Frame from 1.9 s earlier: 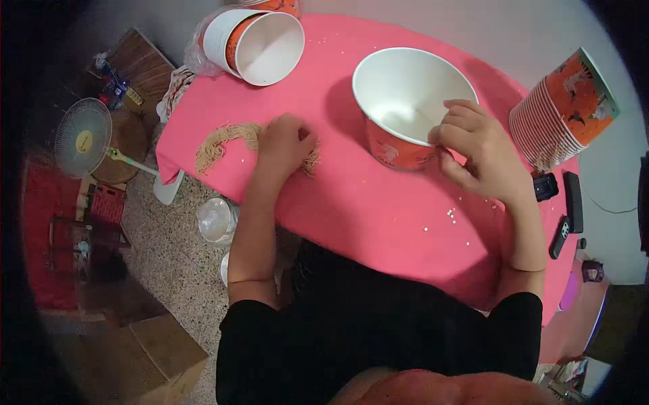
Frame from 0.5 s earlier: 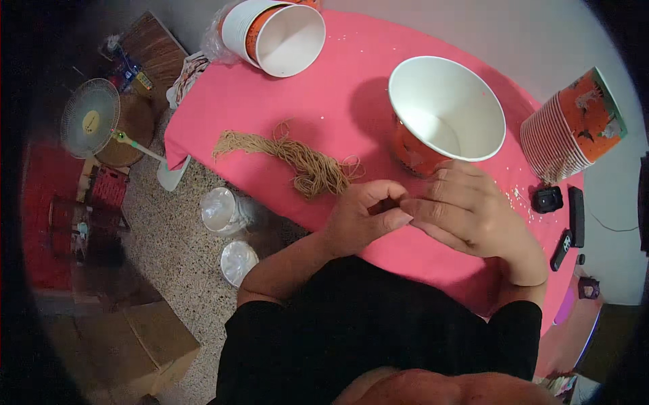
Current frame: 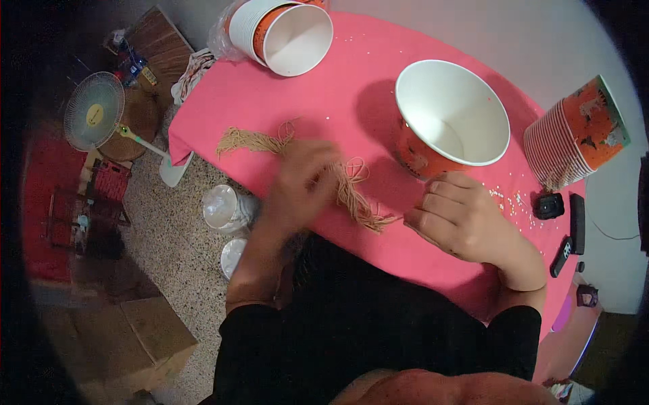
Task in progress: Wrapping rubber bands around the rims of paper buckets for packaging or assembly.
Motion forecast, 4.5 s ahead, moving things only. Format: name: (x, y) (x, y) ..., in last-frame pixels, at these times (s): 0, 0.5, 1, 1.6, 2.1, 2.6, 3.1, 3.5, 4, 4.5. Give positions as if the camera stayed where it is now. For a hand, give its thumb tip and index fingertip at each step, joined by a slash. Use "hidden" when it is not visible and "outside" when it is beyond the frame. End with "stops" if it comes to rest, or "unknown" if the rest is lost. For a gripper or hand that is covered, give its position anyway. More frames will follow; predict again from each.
bundle of tan strings: (294, 152) (297, 152) (266, 148) (269, 143) stops
single tan string: (398, 218) (412, 187) (419, 211) (360, 191) (422, 172) (393, 129) (395, 129) (396, 128) (444, 119) (487, 138)
left hand: (335, 174)/(340, 154) (220, 124)/(218, 113) (199, 122)/(197, 116) (425, 195)/(437, 184) (406, 165)/(404, 167) (398, 129)/(398, 129) (398, 132)/(397, 129) (397, 131)/(397, 129) (399, 137)/(396, 133) (393, 143)/(393, 137)
right hand: (421, 226)/(424, 218) (452, 212)/(454, 199) (495, 256)/(508, 239) (450, 210)/(455, 197) (447, 188)/(457, 176) (453, 140)/(454, 134) (426, 123)/(418, 114) (420, 126)/(416, 123) (533, 96)/(525, 90) unknown

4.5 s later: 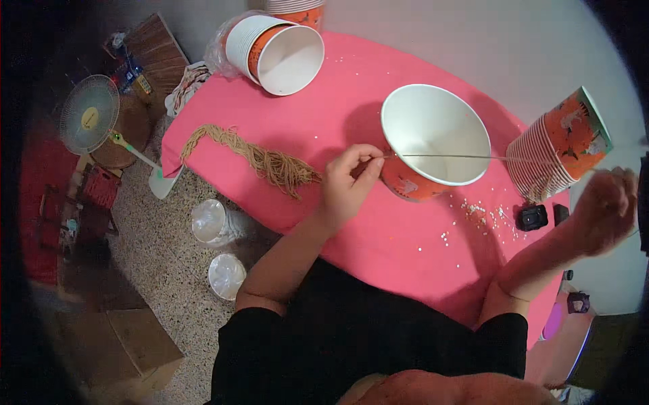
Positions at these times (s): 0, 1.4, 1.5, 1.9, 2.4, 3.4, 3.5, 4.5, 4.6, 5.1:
orange paper bucket with white interior: (432, 142) (435, 144) (435, 144) (441, 152) (436, 154) (440, 155) stops
single tan string: (467, 156) (441, 187) (439, 185) (435, 172) (467, 189) (447, 219) (447, 219) (435, 220) (434, 221) (451, 233)
left hand: (379, 162)/(378, 157) (347, 133)/(370, 128) (340, 127)/(363, 121) (381, 147)/(386, 145) (404, 171)/(405, 168) (398, 189)/(401, 188) (398, 189)/(402, 188) (402, 190)/(402, 188) (402, 190)/(401, 187) (393, 181)/(395, 182)
right hand: (634, 204)/(635, 201) (443, 178)/(439, 173) (441, 177)/(438, 173) (445, 174)/(436, 168) (448, 150)/(445, 142) (423, 190)/(430, 182) (422, 191)/(429, 182) (419, 191)/(428, 190) (419, 191)/(429, 191) (416, 193)/(421, 185)

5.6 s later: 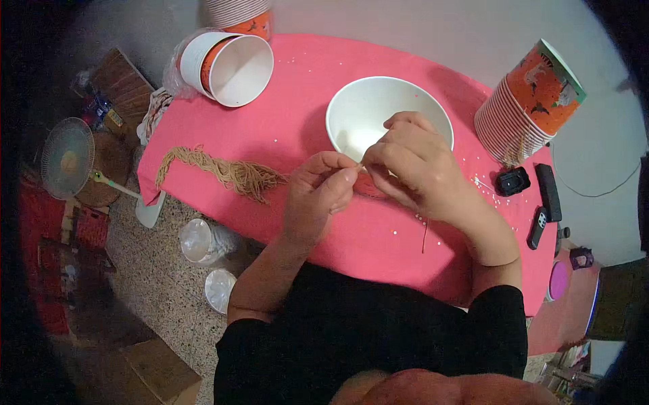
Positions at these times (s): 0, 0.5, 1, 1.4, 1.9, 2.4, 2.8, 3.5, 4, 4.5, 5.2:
orange paper bucket with white interior: (386, 136) (384, 134) (375, 135) (377, 135) (379, 135) (377, 121) (366, 121) (361, 121) stops
single tan string: (421, 218) (378, 148) (370, 157) (376, 153) (410, 129) (408, 175) (416, 171) (336, 172) (338, 181) (310, 160) (324, 143)
left hand: (348, 172)/(353, 168) (350, 187)/(356, 176) (352, 163)/(352, 154) (342, 163)/(340, 155) (328, 171)/(326, 156) (343, 149)/(336, 134) (293, 104)/(288, 94) (346, 195)/(346, 194) (358, 203)/(357, 201) (318, 175)/(319, 176) (382, 183)/(387, 157)
right hand: (371, 174)/(375, 162) (390, 157)/(393, 145) (385, 173)/(385, 154) (398, 171)/(397, 148) (427, 141)/(429, 123) (432, 196)/(436, 188) (450, 208)/(449, 201) (441, 160)/(433, 146) (450, 138)/(456, 130) (442, 145)/(447, 136) (395, 189)/(407, 173)

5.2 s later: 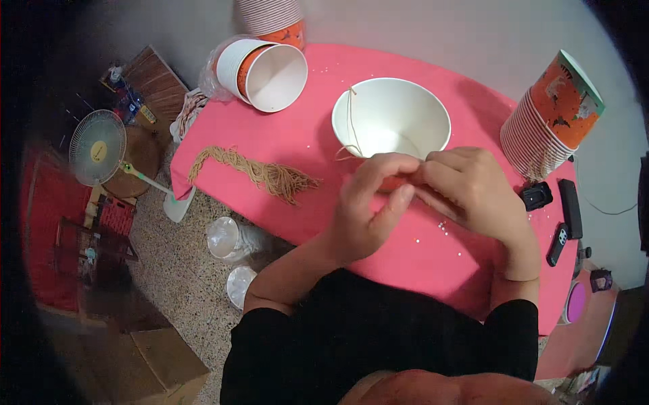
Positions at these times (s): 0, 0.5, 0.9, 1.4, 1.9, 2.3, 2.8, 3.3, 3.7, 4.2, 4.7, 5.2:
orange paper bucket with white interior: (390, 131) (390, 131) (390, 131) (392, 128) (393, 126) (383, 121) (374, 114) (397, 122) (392, 123) (393, 129) (399, 138) (398, 142)
single tan string: (355, 149) (364, 147) (361, 116) (360, 102) (362, 98) (355, 97) (339, 100) (434, 135) (409, 109) (407, 133) (395, 128) (397, 126)
left hand: (407, 189)/(413, 165) (415, 176)/(414, 169) (397, 158)/(396, 153) (421, 145)/(415, 148) (421, 145)/(418, 149) (410, 147)/(409, 146) (409, 135)/(410, 130) (398, 124)/(403, 126) (430, 115)/(429, 108) (400, 132)/(401, 137) (401, 169)/(405, 161) (374, 177)/(381, 175)
right hand: (419, 194)/(431, 181) (435, 174)/(441, 163) (451, 149)/(453, 138) (444, 151)/(441, 138) (438, 148)/(442, 139) (433, 139)/(438, 130) (421, 134)/(422, 129) (462, 109)/(459, 115) (447, 106)/(445, 114) (428, 134)/(430, 142) (419, 165)/(421, 157) (399, 180)/(389, 171)

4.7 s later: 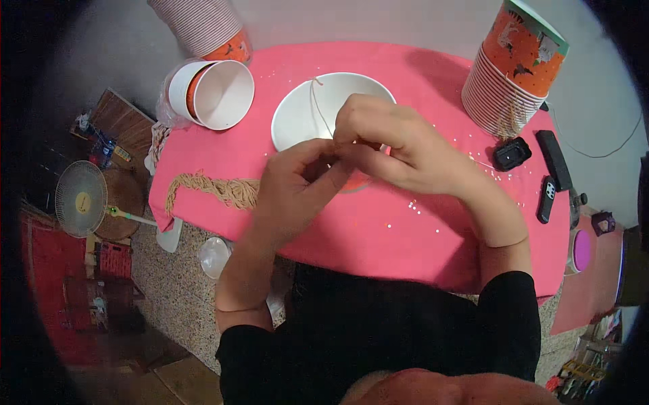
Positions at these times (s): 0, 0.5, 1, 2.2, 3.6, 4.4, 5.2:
orange paper bucket with white interior: (335, 130) (337, 134) (327, 138) (338, 138) (343, 136) stops
single tan string: (324, 122) (330, 119) (334, 121) (334, 126) (346, 125) stops
left hand: (344, 161)/(347, 152) (317, 176)/(325, 172) (315, 166)/(321, 158) (331, 180)/(317, 124) (327, 178)/(319, 175) (325, 178)/(318, 177) (330, 181)/(322, 179)
right hand: (352, 154)/(354, 146) (343, 173)/(333, 166) (346, 161)/(347, 157) (342, 162)/(343, 156) (342, 176)/(343, 171) (341, 175)/(341, 169) (345, 180)/(348, 175)

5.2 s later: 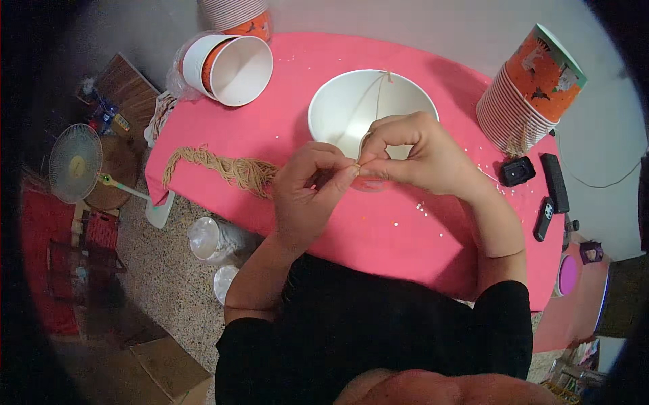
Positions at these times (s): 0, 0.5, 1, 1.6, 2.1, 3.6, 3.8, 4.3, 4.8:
single tan string: (376, 117) (377, 108) (376, 101) (381, 112) (381, 112) (390, 110) (391, 109) stops
left hand: (351, 169)/(344, 166) (351, 167)/(349, 166) (343, 165)/(347, 156) (347, 172)/(348, 165) (342, 171)/(345, 163) (329, 159)/(337, 156) (329, 159)/(336, 154) (335, 157)/(341, 150) (333, 156)/(338, 158)
right hand: (368, 170)/(371, 166) (368, 167)/(373, 158) (362, 164)/(363, 155) (365, 173)/(372, 171) (361, 172)/(367, 167) (355, 179)/(363, 175) (354, 170)/(360, 167) (356, 169)/(361, 168) (363, 175)/(369, 176)

